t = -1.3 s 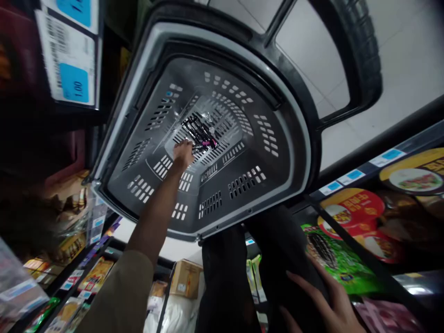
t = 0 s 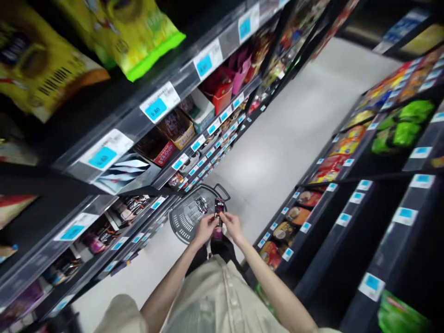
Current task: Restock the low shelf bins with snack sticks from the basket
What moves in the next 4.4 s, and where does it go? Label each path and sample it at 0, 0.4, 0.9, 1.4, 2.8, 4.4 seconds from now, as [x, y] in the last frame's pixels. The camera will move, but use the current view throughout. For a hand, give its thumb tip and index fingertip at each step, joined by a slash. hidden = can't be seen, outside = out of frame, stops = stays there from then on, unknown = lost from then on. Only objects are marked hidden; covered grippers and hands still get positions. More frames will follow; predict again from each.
black and purple snack stick: [219, 219] [226, 242] [219, 246] [227, 249] [214, 241] hidden
left hand: [219, 219]/[219, 216] [227, 263]/[223, 255] [219, 297]/[216, 282] [220, 313]/[225, 296] [203, 284]/[203, 271] [111, 229]/[107, 226]
right hand: [220, 212]/[219, 219] [227, 256]/[226, 246] [220, 278]/[218, 260] [224, 291]/[222, 268] [206, 272]/[209, 260] [191, 283]/[192, 277]

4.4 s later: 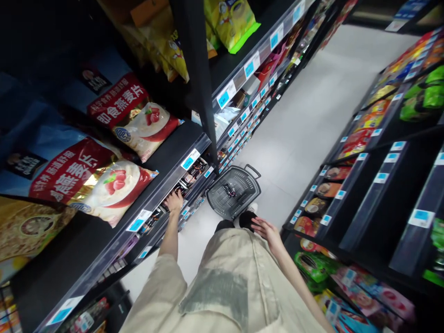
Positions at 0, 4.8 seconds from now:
left hand: [179, 191]/[172, 191] [245, 204]/[241, 198]

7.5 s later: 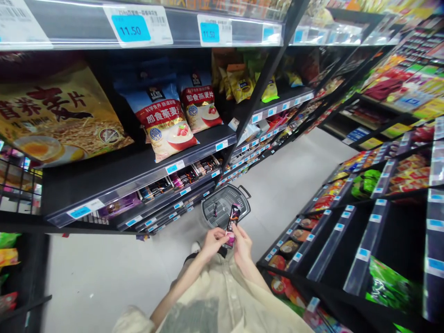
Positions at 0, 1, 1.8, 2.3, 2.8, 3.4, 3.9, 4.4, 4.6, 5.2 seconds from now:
black and purple snack stick: [232, 226] [228, 228] [227, 224] [225, 223] [227, 230] [232, 226] [236, 234] [235, 233] stops
left hand: [232, 237]/[227, 236] [228, 230]/[224, 232] [225, 229]/[220, 228] [226, 234]/[224, 226] [223, 227]/[223, 228] [214, 218]/[215, 218] [214, 221]/[215, 218] [217, 225]/[218, 222] [218, 226]/[219, 221] [219, 228]/[220, 221]
right hand: [232, 224]/[234, 224] [230, 224]/[225, 224] [232, 224]/[228, 227] [227, 226]/[228, 224] [231, 226]/[229, 227] [223, 231]/[225, 230] [216, 236]/[218, 239] [218, 233]/[218, 237] [224, 230]/[219, 230] [227, 227]/[221, 234]

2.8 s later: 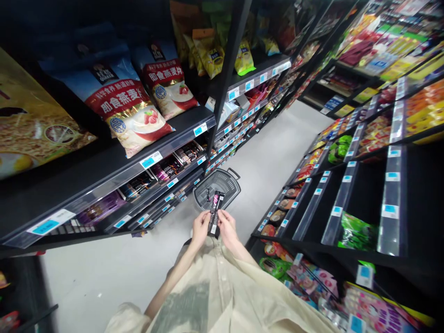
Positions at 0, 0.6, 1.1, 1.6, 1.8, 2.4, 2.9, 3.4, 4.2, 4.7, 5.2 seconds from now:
black and purple snack stick: [215, 215] [219, 210] [223, 218] [222, 216] [222, 217] [222, 214] [223, 213] [220, 210] [207, 203] [162, 173] hidden
left hand: [211, 213]/[212, 214] [200, 207]/[202, 206] [200, 209]/[202, 205] [203, 212]/[205, 209] [204, 214]/[206, 209] [206, 215]/[207, 207] [206, 216]/[209, 212] [213, 229]/[217, 224] [196, 214]/[200, 209] [156, 180]/[159, 179] [162, 169]/[162, 168]
right hand: [219, 211]/[217, 212] [211, 217]/[213, 215] [204, 223]/[207, 225] [205, 220]/[206, 223] [211, 216]/[207, 217] [214, 213]/[210, 220] [216, 211]/[211, 219] [216, 211]/[213, 214] [215, 210]/[212, 210] [220, 210]/[216, 212] [233, 209]/[228, 210]

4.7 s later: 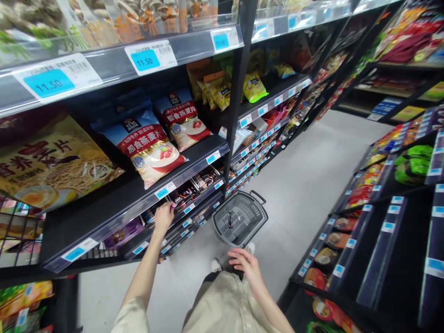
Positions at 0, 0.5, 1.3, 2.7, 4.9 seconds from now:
left hand: [172, 208]/[175, 205] [178, 195]/[179, 194] [193, 196]/[187, 190] [236, 210]/[236, 211] unknown
right hand: [236, 251]/[232, 251] [252, 250]/[247, 250] [258, 240]/[253, 243] [261, 262]/[267, 264] unknown

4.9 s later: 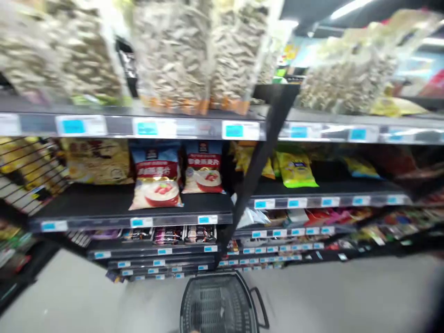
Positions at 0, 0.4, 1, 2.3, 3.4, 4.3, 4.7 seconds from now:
black and purple snack stick: hidden [180, 308] outside outside [127, 320] [142, 307] [146, 318]

